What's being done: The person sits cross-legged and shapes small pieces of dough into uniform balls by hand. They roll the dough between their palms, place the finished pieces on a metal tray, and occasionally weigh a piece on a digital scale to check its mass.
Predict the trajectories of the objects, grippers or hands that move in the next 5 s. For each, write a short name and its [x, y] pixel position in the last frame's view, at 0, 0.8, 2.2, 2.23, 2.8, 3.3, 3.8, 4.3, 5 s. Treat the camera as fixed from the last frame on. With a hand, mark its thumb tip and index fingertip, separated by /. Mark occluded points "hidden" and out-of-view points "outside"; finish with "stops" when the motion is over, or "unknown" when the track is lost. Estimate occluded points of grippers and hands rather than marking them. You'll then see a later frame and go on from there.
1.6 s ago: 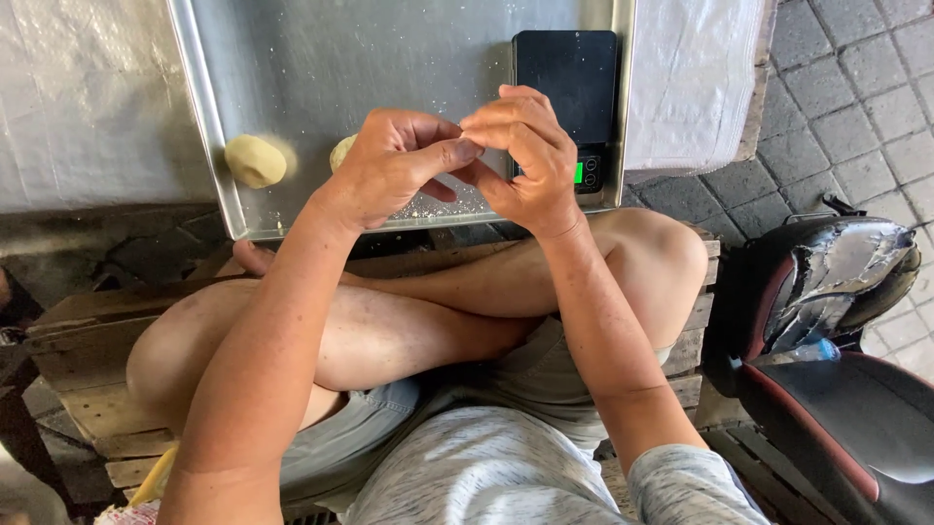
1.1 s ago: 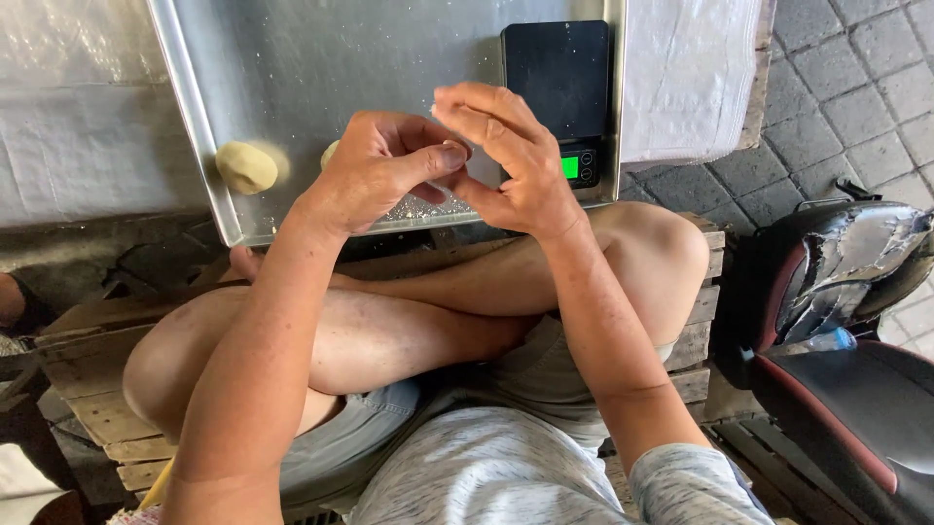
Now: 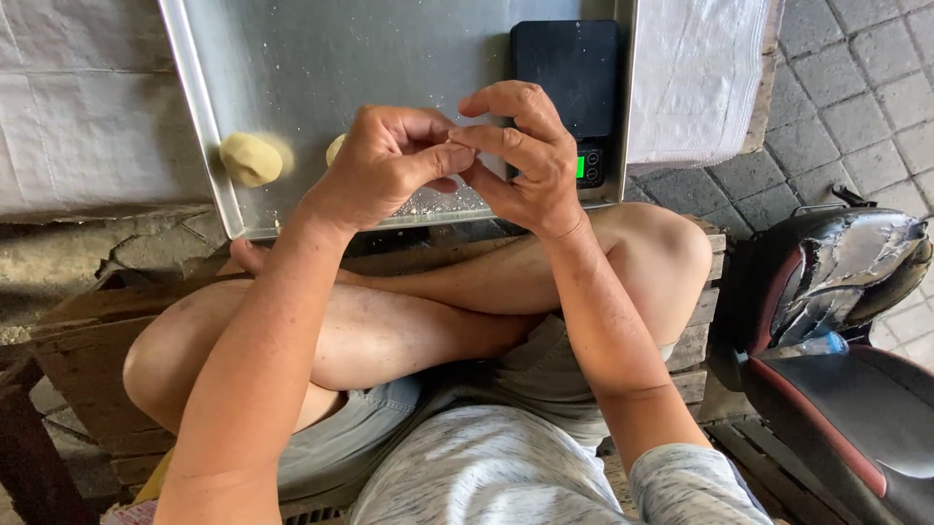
right hand: [454, 140]/[453, 133] [458, 147]/[457, 128] [464, 147]/[447, 140] [471, 149]/[446, 140] [462, 142]/[455, 137] stops

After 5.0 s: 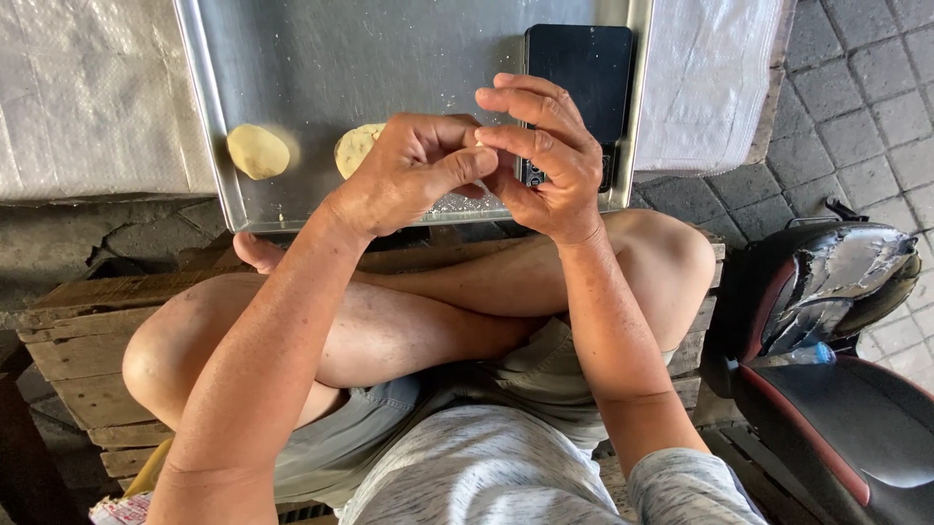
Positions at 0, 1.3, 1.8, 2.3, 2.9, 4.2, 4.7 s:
left hand: [492, 156]/[494, 170] [493, 171]/[482, 169] [494, 179]/[486, 176] [494, 174]/[491, 169] [491, 173]/[490, 171] [382, 116]/[471, 100] [222, 61]/outside
right hand: [472, 147]/[478, 133] [477, 147]/[465, 140] [476, 160]/[468, 153] [475, 155]/[479, 154] [474, 158]/[468, 143] [409, 165]/outside [305, 256]/[267, 41]

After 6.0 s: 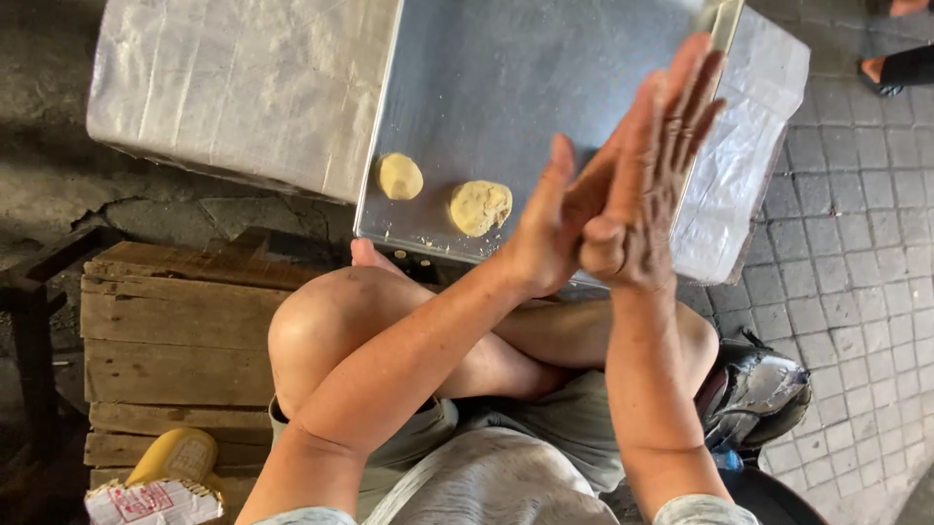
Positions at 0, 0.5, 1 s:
left hand: [557, 139]/[658, 114] [529, 115]/[629, 85] [521, 117]/[626, 87]
right hand: [591, 235]/[644, 97] [569, 294]/[616, 151] [599, 253]/[671, 120]

